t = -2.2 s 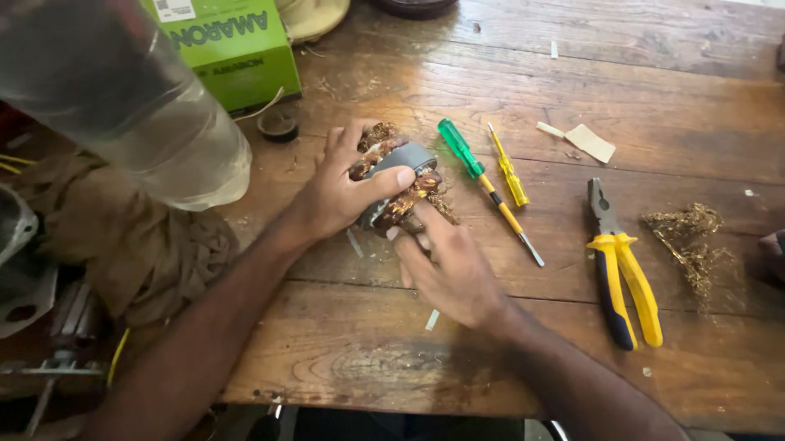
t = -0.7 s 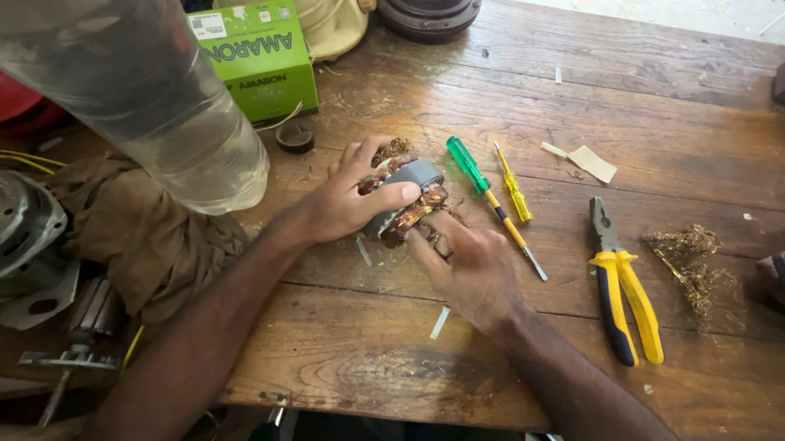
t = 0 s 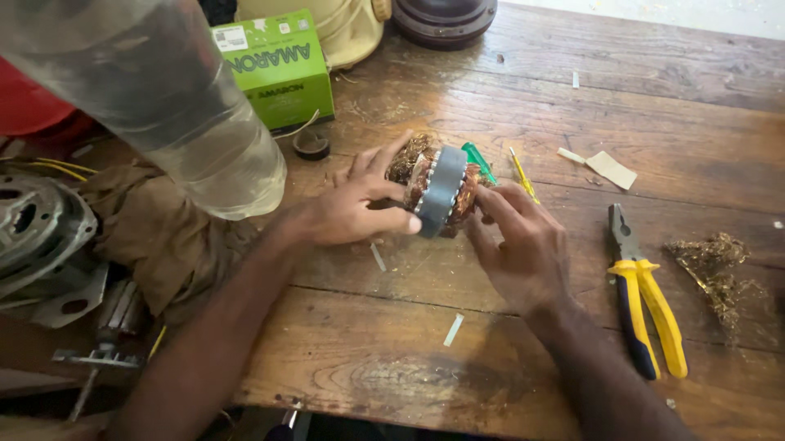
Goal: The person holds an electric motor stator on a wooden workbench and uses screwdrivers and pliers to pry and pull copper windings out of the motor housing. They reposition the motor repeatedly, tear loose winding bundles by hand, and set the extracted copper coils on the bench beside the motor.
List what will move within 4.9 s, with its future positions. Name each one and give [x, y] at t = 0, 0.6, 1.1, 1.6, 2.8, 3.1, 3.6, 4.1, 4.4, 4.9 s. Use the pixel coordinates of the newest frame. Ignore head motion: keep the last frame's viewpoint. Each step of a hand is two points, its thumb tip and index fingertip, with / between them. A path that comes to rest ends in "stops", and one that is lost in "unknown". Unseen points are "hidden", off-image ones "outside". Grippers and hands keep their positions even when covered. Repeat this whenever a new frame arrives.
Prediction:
grey motor stator with copper windings: [440, 190] [448, 194] [467, 192] [479, 181] [469, 187] [469, 188] [491, 180] [475, 187] [467, 187] [465, 188]
left hand: [408, 234]/[406, 221] [435, 254]/[435, 208] [466, 251]/[452, 203] [460, 260]/[455, 199] [458, 242]/[452, 196] [461, 243]/[459, 199] [462, 239]/[459, 198] [448, 216]/[441, 212] [454, 224]/[449, 207] [451, 220]/[441, 204]
right hand: [468, 220]/[471, 187] [480, 211]/[472, 190] [458, 227]/[484, 188] [480, 221]/[493, 169] [461, 225]/[493, 157] [464, 226]/[490, 157] [495, 214]/[505, 149] [471, 229]/[503, 158] [461, 227]/[501, 156] [454, 225]/[497, 155]

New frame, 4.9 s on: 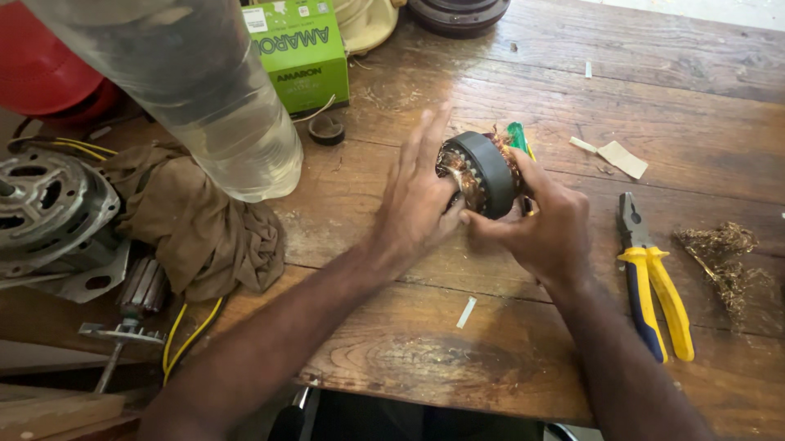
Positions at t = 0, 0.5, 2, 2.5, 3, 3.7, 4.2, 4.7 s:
grey motor stator with copper windings: [478, 175] [474, 177] [467, 178] stops
left hand: [462, 207]/[454, 191] [459, 213]/[455, 178] [470, 233]/[455, 197] [472, 236]/[452, 200] [473, 220]/[452, 201] [470, 223]/[452, 191] [467, 231]/[444, 213] [471, 229]/[445, 205]
right hand: [467, 211]/[511, 142] [462, 216]/[508, 147] [463, 219]/[504, 142] [583, 157]/[649, 115] [464, 212]/[512, 139] [462, 213]/[509, 136] stops

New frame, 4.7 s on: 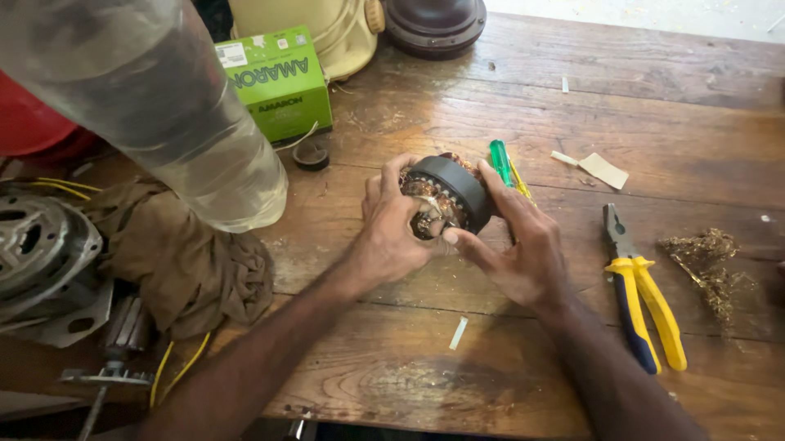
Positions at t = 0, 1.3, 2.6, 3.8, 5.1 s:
grey motor stator with copper windings: [446, 196] [460, 186] [449, 198] [451, 196] [454, 194]
yellow and blue handled pliers: [633, 276] [633, 276] [633, 276] [647, 276] [499, 273]
left hand: [460, 247]/[433, 223] [459, 251]/[454, 202] [441, 247]/[478, 176] [443, 229]/[476, 172] [459, 261]/[484, 176]
right hand: [449, 237]/[487, 159] [483, 208]/[496, 160] [466, 232]/[487, 160] [641, 320]/[664, 320] [530, 297]/[496, 310]

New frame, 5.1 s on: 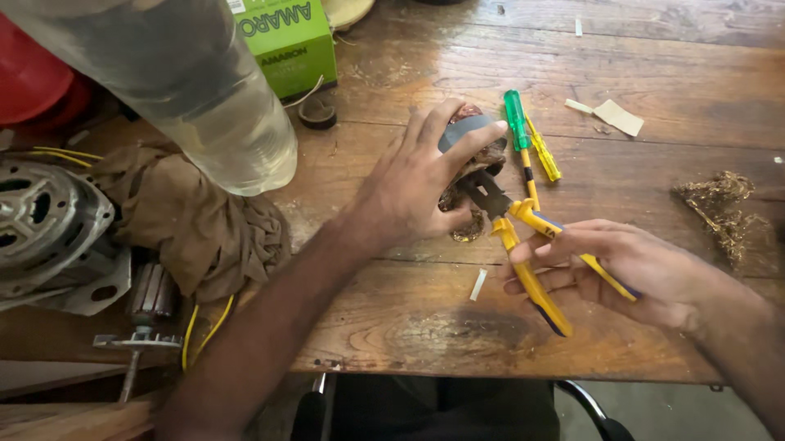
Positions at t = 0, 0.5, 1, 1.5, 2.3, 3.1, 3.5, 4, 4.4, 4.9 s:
yellow and blue handled pliers: [520, 223] [520, 221] [516, 224] [519, 227] [525, 239] [517, 236] [520, 244] [505, 239] [624, 228] [622, 225]
left hand: [475, 215]/[502, 125] [470, 211]/[498, 126] [466, 205]/[493, 119] [464, 208]/[491, 118] [465, 215]/[505, 127] [465, 225]/[499, 122] [460, 227]/[500, 122] [451, 221]/[495, 117] [456, 198]/[490, 119] [445, 166]/[494, 119]
right hand: [547, 247]/[513, 262] [519, 231]/[514, 253] [522, 256]/[538, 243] [528, 274]/[534, 237] [557, 264]/[522, 251] [530, 278]/[539, 257] [524, 287]/[530, 294] [518, 295]/[502, 282] [616, 264]/[632, 238] [516, 199]/[538, 141]

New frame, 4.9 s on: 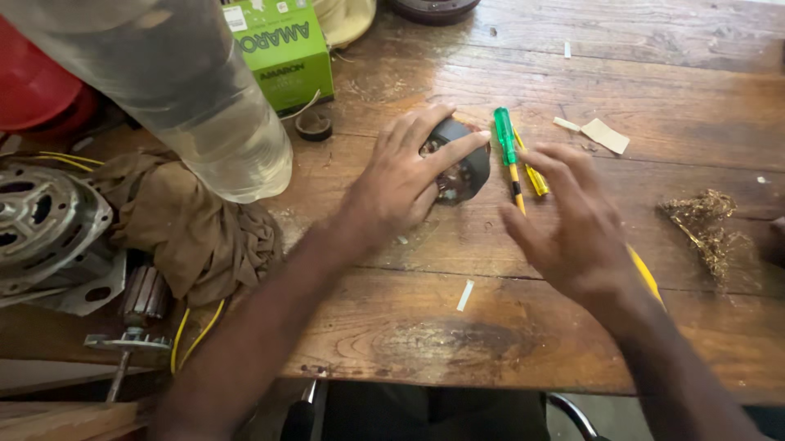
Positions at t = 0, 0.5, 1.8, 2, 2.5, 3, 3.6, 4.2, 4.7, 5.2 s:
grey motor stator with copper windings: [454, 159] [444, 144] [438, 139] [441, 139] [444, 138] [443, 146] [444, 147] [430, 145] [429, 151] [421, 152]
left hand: [436, 178]/[482, 135] [407, 116]/[416, 130] [444, 167]/[406, 122] [444, 172]/[410, 124] [445, 176]/[413, 126] [459, 172]/[437, 95] [458, 186]/[451, 117] [439, 168]/[409, 109] [437, 183]/[399, 150] [419, 181]/[391, 149]
right hand: [503, 212]/[524, 156] [452, 213]/[468, 179] [448, 172]/[441, 153] [437, 183]/[437, 158] [432, 179]/[434, 164] [424, 187]/[433, 169] [444, 177]/[447, 160] [452, 192]/[445, 178] [448, 197]/[445, 183] [440, 204]/[432, 181]

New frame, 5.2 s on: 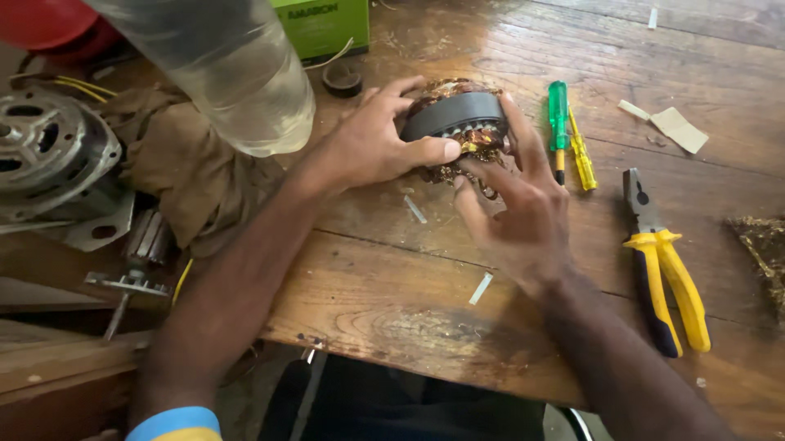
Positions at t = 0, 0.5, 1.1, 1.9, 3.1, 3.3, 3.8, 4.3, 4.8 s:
left hand: [449, 156]/[425, 116] [463, 156]/[441, 98] [455, 157]/[419, 86] [457, 163]/[433, 116] [469, 161]/[465, 111] [457, 164]/[462, 116] [474, 161]/[476, 125] [479, 168]/[438, 103] [471, 163]/[473, 121]
right hand: [469, 185]/[464, 158] [480, 182]/[473, 162] [471, 186]/[467, 159] [472, 191]/[466, 156] [464, 186]/[462, 164] [456, 191]/[454, 161] [454, 180]/[457, 141] [460, 180]/[467, 141] [453, 183]/[464, 162]

